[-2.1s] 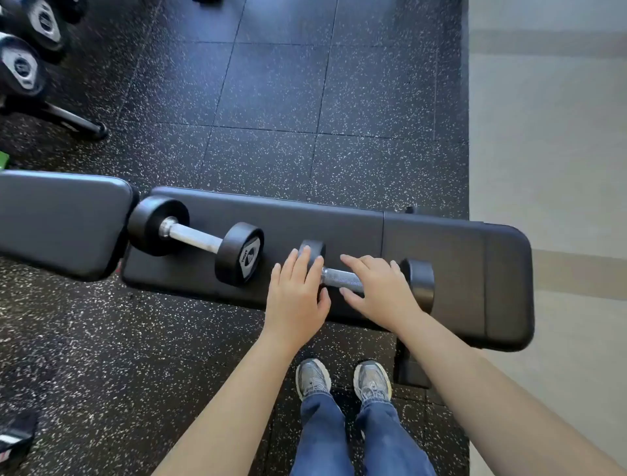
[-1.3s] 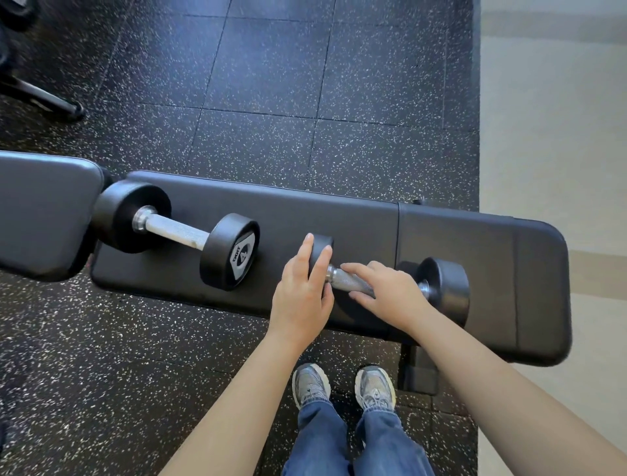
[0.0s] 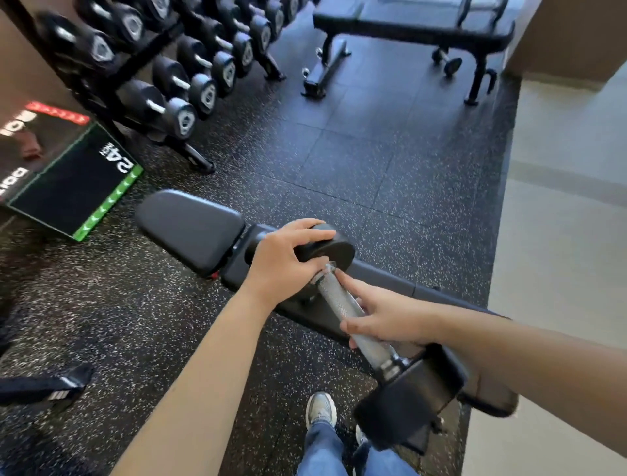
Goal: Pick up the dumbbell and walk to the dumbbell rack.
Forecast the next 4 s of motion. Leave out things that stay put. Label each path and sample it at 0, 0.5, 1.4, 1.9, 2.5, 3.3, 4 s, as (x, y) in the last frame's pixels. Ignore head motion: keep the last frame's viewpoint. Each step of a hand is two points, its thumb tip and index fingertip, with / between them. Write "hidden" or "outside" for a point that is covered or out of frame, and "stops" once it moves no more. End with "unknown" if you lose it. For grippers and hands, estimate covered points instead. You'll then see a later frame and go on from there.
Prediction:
black dumbbell with chrome handle: (357, 319) (195, 359) outside outside outside (43, 4) outside
left hand: (325, 259)/(333, 229) (143, 276)/(129, 234) outside outside outside outside outside
right hand: (336, 322)/(328, 260) (185, 361)/(170, 277) outside outside outside (42, 9)/outside outside

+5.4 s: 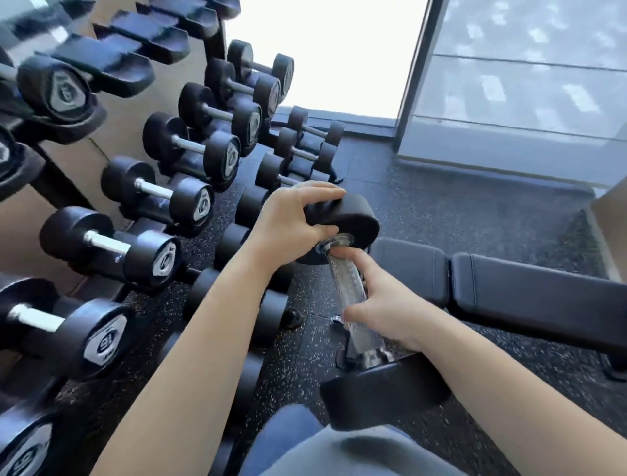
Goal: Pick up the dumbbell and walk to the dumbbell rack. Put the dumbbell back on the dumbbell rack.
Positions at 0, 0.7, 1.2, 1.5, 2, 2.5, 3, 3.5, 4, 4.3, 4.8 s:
black dumbbell with chrome handle: (354, 302) (327, 168) (288, 119) (270, 105) (240, 65) (218, 56) (175, 46) (111, 33) (89, 29) (86, 38) (84, 27)
left hand: (335, 229)/(342, 189) (310, 125)/(316, 103) (273, 85)/(277, 65) (250, 77)/(253, 61) (215, 46)/(211, 33) (186, 41)/(180, 26) (142, 27)/(135, 11) (73, 2)/outside outside (45, 10)/outside (68, 13)/(53, 1)
right hand: (348, 309)/(325, 248) (321, 173)/(304, 139) (285, 124)/(267, 95) (265, 112)/(247, 88) (239, 71)/(213, 54) (216, 62)/(188, 48) (173, 53)/(143, 34) (109, 39)/(77, 18) (86, 37)/(56, 14) (83, 43)/(56, 27) (87, 32)/(68, 21)

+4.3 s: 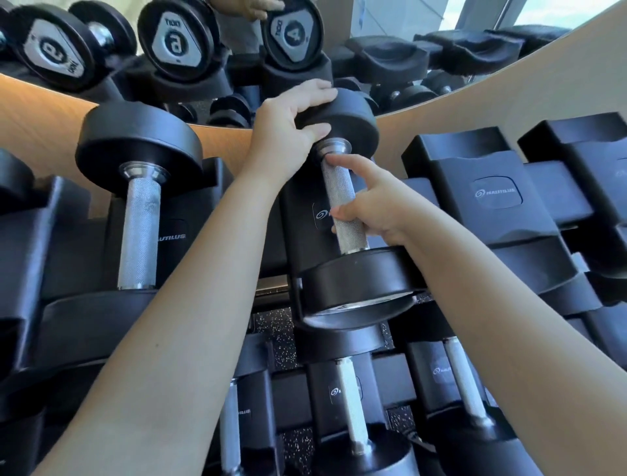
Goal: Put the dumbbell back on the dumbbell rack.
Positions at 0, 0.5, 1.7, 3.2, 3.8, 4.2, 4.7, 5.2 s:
black dumbbell with chrome handle: (344, 204) (346, 205) (352, 216) (352, 210) (344, 214) (345, 211) (354, 209) (352, 213)
left hand: (324, 130)/(331, 89) (340, 173)/(342, 135) (347, 302)/(349, 245) (347, 293)/(352, 235) (338, 299)/(328, 240) (330, 301)/(316, 247) (349, 293)/(345, 234) (346, 294)/(336, 238)
right hand: (327, 212)/(320, 159) (337, 223)/(334, 175) (383, 293)/(389, 246) (378, 289)/(387, 247) (394, 294)/(401, 251) (377, 289)/(373, 241) (399, 288)/(402, 245) (397, 289)/(402, 244)

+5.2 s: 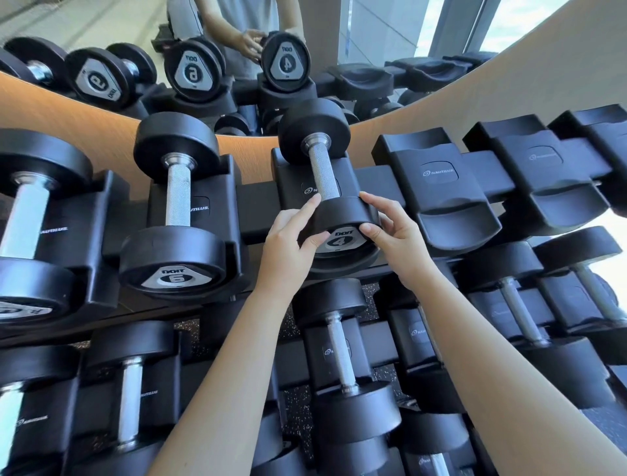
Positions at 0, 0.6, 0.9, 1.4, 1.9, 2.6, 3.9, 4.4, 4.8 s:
left hand: (324, 231)/(315, 192) (325, 234)/(313, 195) (323, 240)/(310, 204) (300, 345)/(298, 316) (251, 451)/(245, 419) outside unknown
right hand: (357, 224)/(357, 192) (358, 225)/(359, 191) (364, 229)/(363, 198) (354, 333)/(354, 293) (295, 452)/(288, 403) outside unknown

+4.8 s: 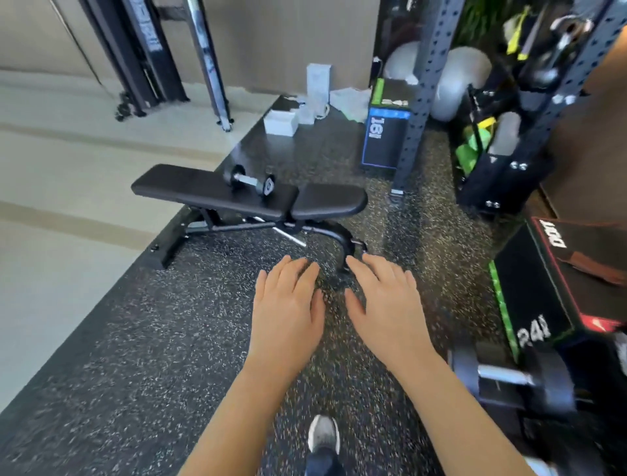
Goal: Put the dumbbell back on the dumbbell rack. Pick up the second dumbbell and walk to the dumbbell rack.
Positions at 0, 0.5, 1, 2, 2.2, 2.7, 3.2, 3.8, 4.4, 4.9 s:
black dumbbell with chrome handle: (249, 181) (249, 181) (249, 181) (249, 181) (249, 181) (249, 181) (251, 181) (249, 184) (233, 146) (211, 100)
left hand: (314, 294)/(312, 267) (266, 193)/(263, 176) (199, 147)/(197, 136) (221, 133)/(224, 127) (226, 145)/(228, 140) (235, 167)/(236, 162) (236, 173)/(238, 167) (234, 174)/(236, 166) (225, 128)/(229, 120) (215, 80)/(215, 67)
right hand: (348, 289)/(352, 256) (291, 182)/(291, 164) (220, 126)/(222, 113) (237, 122)/(239, 115) (241, 140)/(244, 135) (243, 173)/(245, 168) (243, 182)/(243, 176) (244, 185)/(242, 182) (226, 146)/(230, 141) (203, 99)/(213, 85)

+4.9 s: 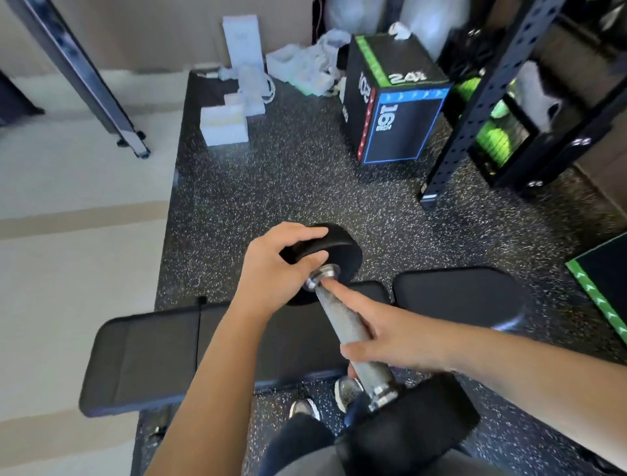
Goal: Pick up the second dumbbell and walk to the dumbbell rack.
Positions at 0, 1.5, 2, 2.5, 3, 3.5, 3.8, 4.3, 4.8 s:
black dumbbell with chrome handle: (353, 336) outside hidden hidden hidden hidden hidden hidden hidden

